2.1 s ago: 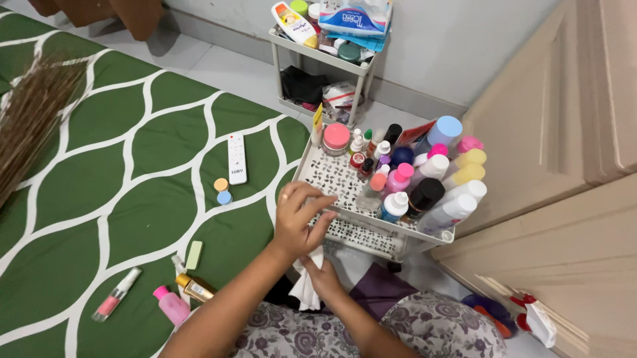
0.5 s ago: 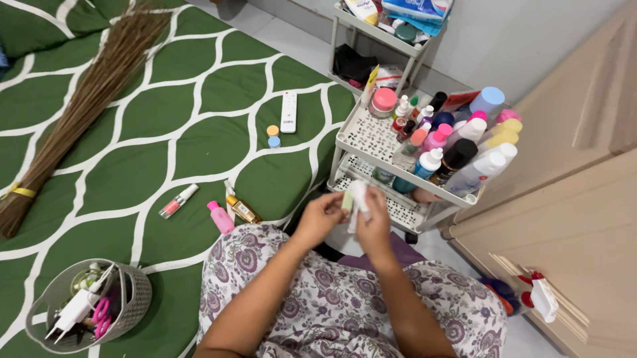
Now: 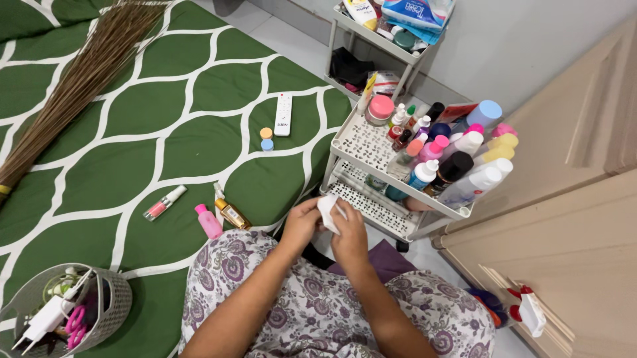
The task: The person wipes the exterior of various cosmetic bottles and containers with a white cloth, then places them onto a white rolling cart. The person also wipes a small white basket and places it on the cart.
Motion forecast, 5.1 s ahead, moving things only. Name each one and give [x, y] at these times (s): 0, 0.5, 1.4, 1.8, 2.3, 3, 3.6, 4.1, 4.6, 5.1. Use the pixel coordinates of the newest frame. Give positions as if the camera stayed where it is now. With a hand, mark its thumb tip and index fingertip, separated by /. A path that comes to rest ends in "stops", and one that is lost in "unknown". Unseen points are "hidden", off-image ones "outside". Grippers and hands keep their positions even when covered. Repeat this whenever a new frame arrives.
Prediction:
white cloth: [328, 212] [326, 222] [344, 240] [341, 244] [345, 209] [330, 233] [335, 240] [337, 244] [339, 232] [345, 213]
pale green rectangular case: [333, 207] [327, 200] [340, 206] [336, 207] [341, 221] [327, 208] [332, 203] [328, 197] [324, 189] [335, 205]
left hand: [320, 208]/[330, 201] [317, 201]/[327, 200] [338, 216]/[343, 194] [332, 210]/[336, 197] [339, 218]/[341, 209] [327, 207]/[328, 201] [332, 211]/[331, 207] [330, 205]/[327, 200] [325, 197]/[319, 185] [336, 215]/[330, 206]
right hand: [340, 228]/[332, 207] [332, 230]/[328, 209] [348, 211]/[341, 210] [350, 209]/[338, 212] [351, 218]/[350, 198] [338, 225]/[337, 207] [336, 215]/[340, 215] [340, 215]/[340, 216] [350, 209]/[350, 204] [340, 213]/[341, 201]

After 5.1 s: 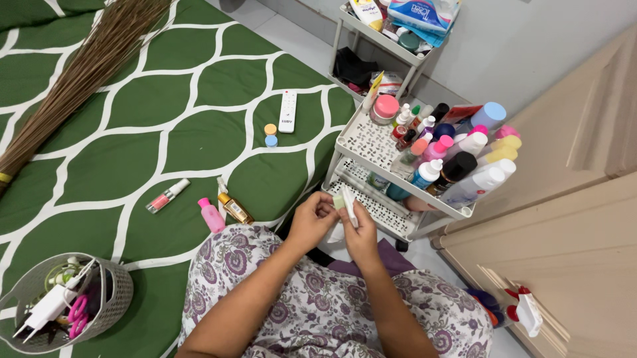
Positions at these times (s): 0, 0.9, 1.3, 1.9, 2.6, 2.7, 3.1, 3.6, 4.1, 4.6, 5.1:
white cloth: [347, 210] [328, 227] [332, 227] [333, 229] [330, 230] [330, 232] [328, 227] [323, 232] [326, 232] [352, 215] [346, 240]
pale green rectangular case: [338, 202] [360, 129] [367, 133] [368, 126] [368, 118] [367, 117] [358, 121] stops
clear spray bottle with pink label: [167, 196] [167, 196] [167, 196] [167, 196] [167, 196] [167, 196] [167, 196] [180, 186] [214, 168] [353, 201] [350, 204]
left hand: [338, 212]/[333, 203] [357, 137]/[351, 129] [363, 135]/[365, 124] [361, 134]/[365, 132] [356, 126]/[358, 128] [357, 124]/[357, 125] [344, 125]/[341, 121] [185, 193]/[179, 178] [213, 170]/[218, 166] [349, 209]/[352, 201] [347, 210]/[349, 200]
right hand: [342, 210]/[344, 198] [336, 222]/[331, 209] [338, 223]/[334, 207] [338, 223]/[335, 207] [335, 225]/[332, 209] [334, 225]/[331, 210] [334, 225]/[332, 208] [327, 226]/[324, 211] [326, 224]/[326, 211] [356, 210]/[352, 198] [360, 212]/[347, 214]

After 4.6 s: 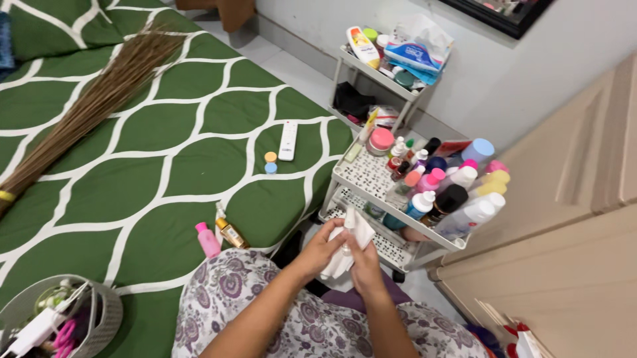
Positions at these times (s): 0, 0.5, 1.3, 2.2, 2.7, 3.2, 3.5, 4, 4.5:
white cloth: [349, 241] [343, 265] [349, 241] [357, 235] [332, 226] [355, 237] [348, 240] stops
clear spray bottle with pink label: [350, 227] [348, 228] [323, 220] [338, 232] [321, 220] [341, 225] [320, 207] [306, 200] [305, 204]
left hand: [346, 234]/[349, 226] [344, 235]/[347, 226] [324, 224]/[327, 225] [329, 227]/[343, 239] [319, 221]/[327, 217] [342, 238]/[345, 223] [309, 211]/[325, 216] [298, 208]/[318, 200] [295, 206]/[315, 203]
right hand: [353, 236]/[350, 223] [357, 237]/[345, 239] [357, 232]/[360, 222] [360, 233]/[357, 224] [322, 255]/[330, 233] [345, 240]/[345, 236] [353, 237]/[352, 230] [353, 235]/[353, 228] [348, 237]/[348, 232]

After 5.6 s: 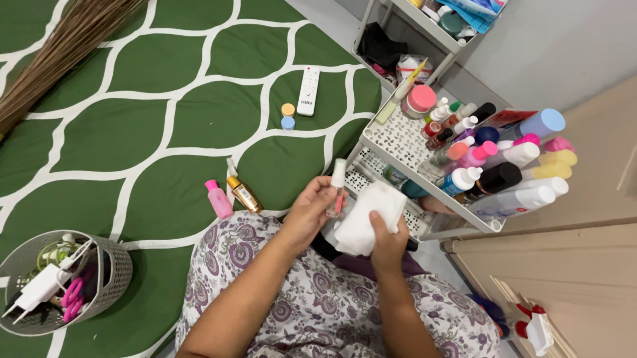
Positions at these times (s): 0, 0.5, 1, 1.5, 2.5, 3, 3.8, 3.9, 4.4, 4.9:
white cloth: [368, 219] [329, 220] [339, 223] [418, 231] [403, 223] [380, 215] [386, 215] [386, 215] [369, 216] [343, 220]
clear spray bottle with pink label: [336, 188] [327, 186] [359, 214] [389, 239] [383, 245] [385, 154] [445, 146] stops
left hand: [331, 190]/[337, 186] [316, 189]/[326, 172] [329, 187]/[349, 190] [354, 207]/[357, 211] [374, 254]/[372, 251] [384, 170]/[379, 152] [428, 154]/[434, 142] [427, 154]/[430, 144] [309, 128]/[310, 114] [293, 139]/[270, 116]
right hand: [375, 213]/[379, 201] [336, 234]/[327, 211] [348, 232]/[341, 212] [429, 232]/[428, 218] [422, 240]/[405, 215] [403, 243]/[386, 212] [410, 237]/[391, 209] [410, 237]/[390, 209] [393, 236]/[373, 209] [370, 235]/[345, 215]

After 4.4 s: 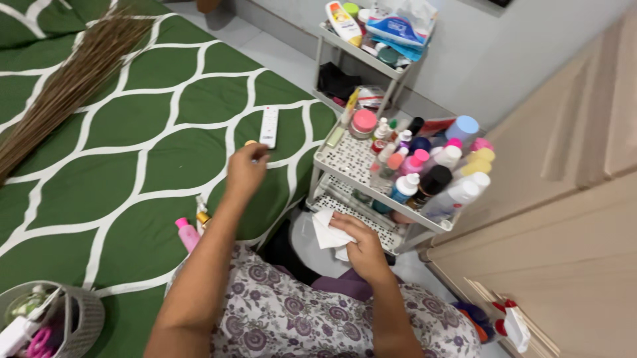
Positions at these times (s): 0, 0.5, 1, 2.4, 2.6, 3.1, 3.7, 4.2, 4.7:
white cloth: [329, 231] [310, 239] [319, 234] [337, 244] [330, 240] [334, 224] [345, 226] [346, 223] [352, 223]
blue and orange contact lens case: [251, 145] [251, 145] [257, 157] [329, 221] [317, 210] [323, 216] [330, 223] [338, 232] [341, 232]
left hand: [267, 158]/[266, 145] [256, 170]/[233, 153] [263, 165]/[251, 162] [331, 230]/[328, 209] [318, 213]/[313, 193] [332, 237]/[328, 208] [331, 236]/[326, 204] [336, 246]/[338, 225] [334, 239]/[329, 223]
right hand: [355, 246]/[331, 224] [337, 250]/[310, 234] [338, 243]/[320, 224] [347, 220]/[345, 211] [344, 219]/[341, 210] [335, 231]/[338, 212] [348, 223]/[351, 208] [346, 221]/[344, 218] [367, 213]/[354, 208]

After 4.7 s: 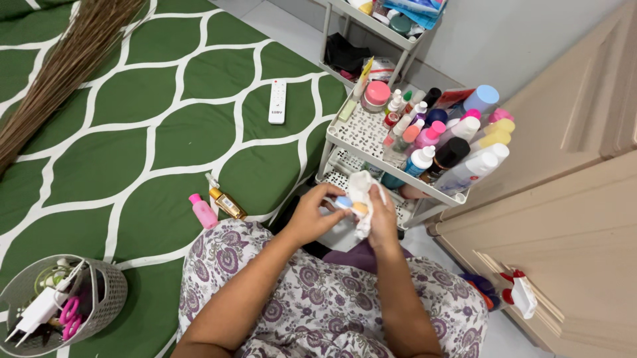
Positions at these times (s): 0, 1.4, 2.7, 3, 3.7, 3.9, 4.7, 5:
white cloth: [362, 197] [338, 198] [337, 196] [330, 197] [328, 206] [333, 210] [339, 210] [343, 211]
blue and orange contact lens case: [351, 206] [333, 170] [357, 118] stops
small clear vial: [212, 180] [212, 180] [212, 180] [215, 173] [221, 156] [268, 162] [312, 190] [329, 202]
left hand: [345, 212]/[340, 197] [327, 182]/[328, 167] [301, 135]/[299, 126] [220, 160]/[201, 150] [228, 158]/[221, 158] [274, 166]/[273, 159] [331, 195]/[333, 194] [329, 193]/[331, 195]
right hand: [377, 187]/[364, 182] [346, 209]/[343, 192] [347, 210]/[343, 191] [341, 211]/[337, 193] [333, 210]/[334, 197] [338, 204]/[338, 194] [340, 202]/[342, 193] [346, 199]/[343, 193]

